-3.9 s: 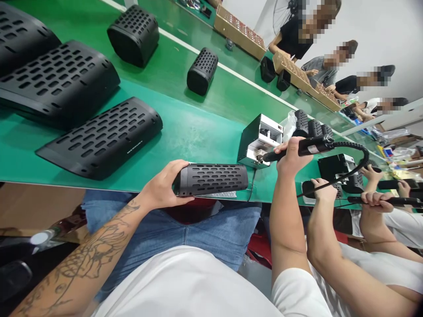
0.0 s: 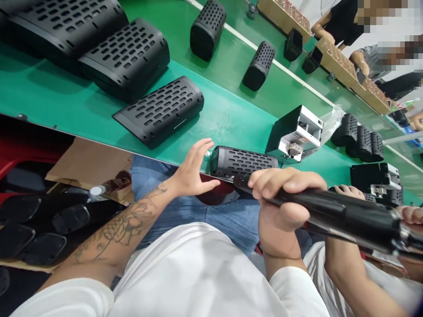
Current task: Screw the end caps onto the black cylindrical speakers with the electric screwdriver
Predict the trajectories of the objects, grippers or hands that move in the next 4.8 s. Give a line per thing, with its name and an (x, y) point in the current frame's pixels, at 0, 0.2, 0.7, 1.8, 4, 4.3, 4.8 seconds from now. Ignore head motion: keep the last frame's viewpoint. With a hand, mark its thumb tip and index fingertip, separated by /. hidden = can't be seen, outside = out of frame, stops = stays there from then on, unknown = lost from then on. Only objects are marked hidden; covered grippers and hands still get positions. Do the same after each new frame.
black electric screwdriver: (302, 226) (296, 182) (283, 170) (353, 141) hidden outside (369, 198)
black cylindrical speaker: (245, 164) (240, 165) (239, 166) (239, 167) (314, 97) stops
black cylindrical speaker: (208, 30) (208, 30) (208, 30) (208, 30) (243, 42) (255, 144) (248, 167)
left hand: (219, 182)/(216, 151) (221, 180)/(228, 145) (223, 180)/(230, 147) (233, 187)/(263, 189) (240, 58)/(228, 36) (221, 153)/(244, 127) (218, 172)/(240, 156)

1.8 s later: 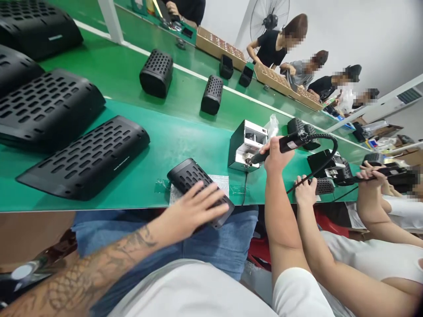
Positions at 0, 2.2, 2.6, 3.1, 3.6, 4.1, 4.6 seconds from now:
black electric screwdriver: (283, 145) hidden (339, 234) (291, 198) (278, 192) (289, 184) (283, 151)
black cylindrical speaker: (200, 191) (247, 115) stops
black cylindrical speaker: (157, 73) (175, 80) (202, 168) (205, 189) stops
left hand: (199, 213)/(227, 207) (179, 91)/(164, 74) (173, 183)/(192, 152) (180, 202)/(199, 179) (180, 204)/(199, 179) (181, 203)/(197, 178) (185, 205)/(180, 169)

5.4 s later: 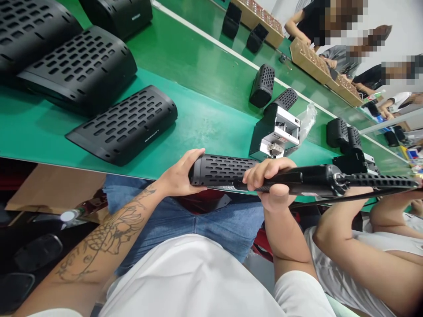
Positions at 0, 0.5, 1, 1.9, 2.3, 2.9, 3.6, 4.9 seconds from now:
black electric screwdriver: (294, 180) (286, 187) (327, 142) (259, 169) (243, 172) (345, 150) (342, 161) (316, 179)
black cylindrical speaker: (225, 172) (225, 172) (224, 172) (220, 171) (218, 171) (220, 174) (218, 164) (219, 168)
left hand: (205, 186)/(205, 150) (205, 187)/(204, 149) (204, 185)/(205, 152) (207, 187)/(206, 150) (208, 187)/(207, 152) (215, 214)/(211, 200) (221, 182)/(231, 153) (220, 183)/(232, 155)
right hand: (276, 190)/(267, 182) (251, 203)/(255, 190) (331, 127)/(319, 134) (211, 188)/(219, 171) (194, 209)/(210, 180) (331, 134)/(317, 140) (343, 148)/(327, 154) (308, 178)/(298, 174)

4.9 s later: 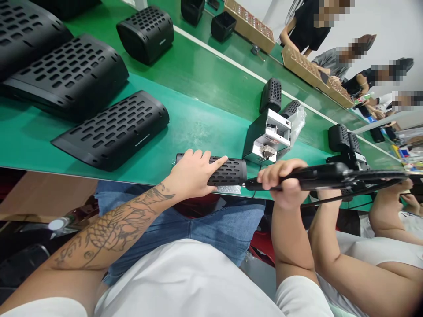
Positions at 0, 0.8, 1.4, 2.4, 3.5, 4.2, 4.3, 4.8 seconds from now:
black electric screwdriver: (301, 179) (315, 147) (317, 151) (315, 153) (316, 152) (332, 181) (326, 191) (274, 181)
left hand: (213, 186)/(224, 158) (196, 187)/(192, 146) (194, 187)/(189, 150) (172, 166)/(175, 170) (195, 187)/(191, 150) (197, 187)/(194, 151) stops
right hand: (292, 178)/(285, 175) (319, 132)/(311, 139) (318, 135)/(309, 143) (314, 139)/(310, 145) (316, 135)/(308, 142) (335, 175)/(313, 171) (325, 191)/(304, 181) (248, 183)/(253, 180)

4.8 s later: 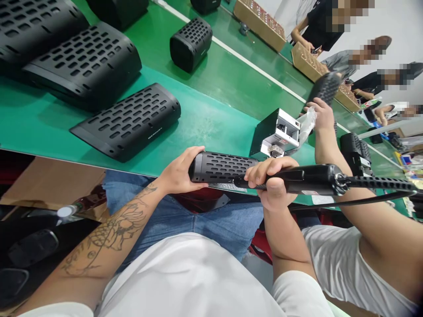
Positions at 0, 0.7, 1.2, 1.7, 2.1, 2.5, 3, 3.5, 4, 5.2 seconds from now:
black electric screwdriver: (294, 180) (292, 177) (320, 142) (343, 180) (261, 170) (252, 177) (345, 166) (325, 142) (326, 150) (344, 196)
black cylindrical speaker: (225, 169) (221, 170) (223, 169) (226, 169) (225, 168) (225, 169) (220, 170) (239, 83) (248, 80) (267, 87)
black cylindrical speaker: (119, 9) (119, 9) (119, 9) (119, 9) (119, 9) (119, 9) (119, 9) (119, 9) (119, 9) outside
left hand: (207, 183)/(205, 148) (206, 184)/(204, 149) (206, 183)/(204, 151) (208, 185)/(205, 150) (210, 185)/(206, 151) (210, 185)/(207, 151) (203, 184)/(200, 154) (237, 104)/(219, 77) (249, 89)/(239, 67) (178, 47)/outside
right hand: (270, 179)/(270, 178) (264, 187)/(265, 178) (320, 126)/(310, 136) (340, 179)/(312, 171) (222, 186)/(230, 173) (203, 196)/(218, 180) (320, 167)/(298, 157) (320, 128)/(314, 138) (315, 143)/(310, 146) (332, 199)/(319, 191)

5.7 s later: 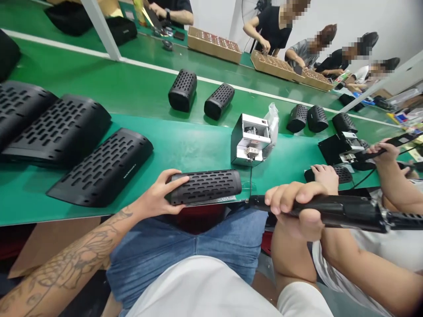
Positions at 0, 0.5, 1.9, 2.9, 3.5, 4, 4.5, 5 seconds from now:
black electric screwdriver: (324, 210) (279, 188) (286, 142) (280, 227) (258, 208) (237, 202) (259, 238) (257, 235)
left hand: (182, 203)/(190, 180) (183, 203)/(190, 179) (190, 207)/(181, 177) (211, 208)/(217, 211) (197, 209)/(196, 182) (192, 207)/(181, 173) (203, 218)/(201, 205) (202, 217)/(201, 200)
right hand: (307, 214)/(296, 206) (254, 190)/(261, 189) (283, 130)/(282, 138) (313, 309)/(284, 238) (236, 224)/(244, 211) (211, 212)/(222, 202) (253, 272)/(272, 256) (248, 267)/(255, 239)

